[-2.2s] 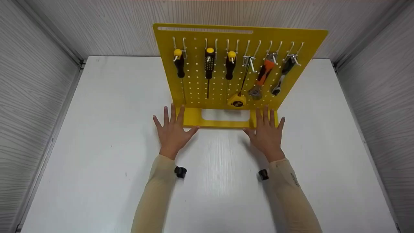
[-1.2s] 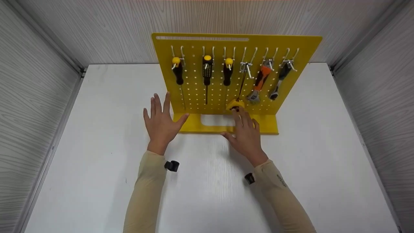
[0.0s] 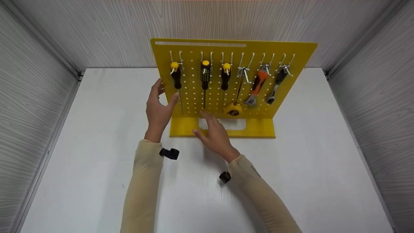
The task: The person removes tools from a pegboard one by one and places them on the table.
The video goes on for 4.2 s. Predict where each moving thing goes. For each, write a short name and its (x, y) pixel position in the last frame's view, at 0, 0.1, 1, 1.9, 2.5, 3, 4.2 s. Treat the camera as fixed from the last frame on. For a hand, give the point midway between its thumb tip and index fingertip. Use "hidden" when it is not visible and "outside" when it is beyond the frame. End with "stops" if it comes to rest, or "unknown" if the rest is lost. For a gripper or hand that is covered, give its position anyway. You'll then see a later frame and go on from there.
black and yellow flathead screwdriver: (178, 88) (178, 88) (178, 88) (178, 88) (180, 88) (179, 94) (180, 99)
left hand: (168, 83) (169, 83) (169, 73) (173, 72) (174, 73) stops
right hand: (195, 118) (193, 118) (183, 109) (182, 101) (180, 102) (178, 108) (179, 116)

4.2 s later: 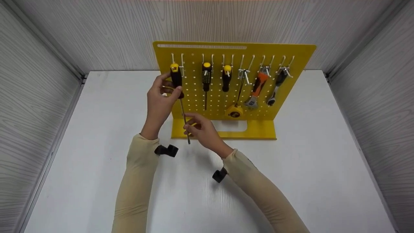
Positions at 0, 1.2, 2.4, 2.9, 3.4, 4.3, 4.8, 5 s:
black and yellow flathead screwdriver: (181, 100) (182, 106) (190, 143) (194, 150) stops
left hand: (175, 78) (175, 85) (171, 137) (172, 148) stops
right hand: (181, 117) (182, 123) (216, 144) (220, 147) (221, 148) stops

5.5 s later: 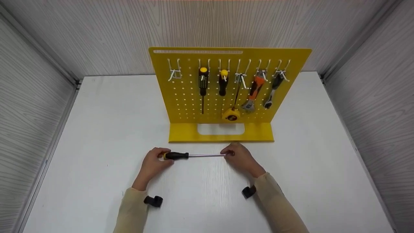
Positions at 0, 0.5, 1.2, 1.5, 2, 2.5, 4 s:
left hand: (169, 153) (167, 152) (161, 148) (160, 144) (158, 136) (159, 124) (193, 93)
right hand: (221, 152) (221, 152) (225, 148) (226, 148) (227, 141) (222, 133) (203, 109)

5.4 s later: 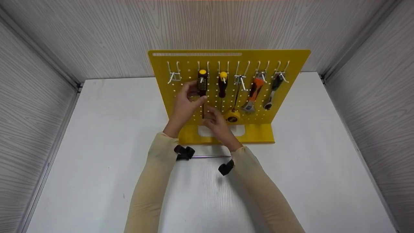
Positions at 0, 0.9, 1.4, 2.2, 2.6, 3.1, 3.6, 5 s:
screwdriver with yellow-dotted black handle: (203, 93) (204, 98) (204, 101) (204, 107) (206, 113) (202, 126) (195, 141) (190, 169)
left hand: (201, 86) (200, 88) (200, 91) (200, 97) (201, 104) (194, 118) (184, 134) (175, 167)
right hand: (201, 110) (202, 118) (203, 120) (204, 126) (207, 131) (210, 140) (214, 147) (213, 164)

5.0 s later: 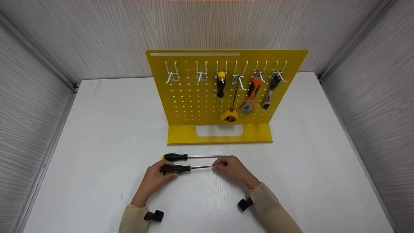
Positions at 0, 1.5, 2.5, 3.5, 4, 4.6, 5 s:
left hand: (173, 167) (170, 167) (170, 168) (168, 164) (171, 143) (187, 121) (196, 111)
right hand: (211, 164) (211, 165) (210, 166) (213, 164) (221, 155) (229, 137) (230, 126)

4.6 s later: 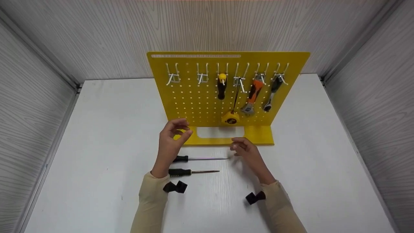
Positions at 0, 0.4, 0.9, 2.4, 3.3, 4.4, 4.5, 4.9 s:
black screwdriver with yellow cap: (221, 98) (221, 98) (221, 98) (220, 103) (221, 108) (227, 116) (226, 118) (218, 127)
left hand: (187, 123) (197, 112) (209, 99) (219, 87) (220, 89) (225, 99) (222, 102) (209, 115)
right hand: (230, 139) (231, 128) (224, 120) (214, 119) (215, 129) (221, 135) (223, 137) (228, 143)

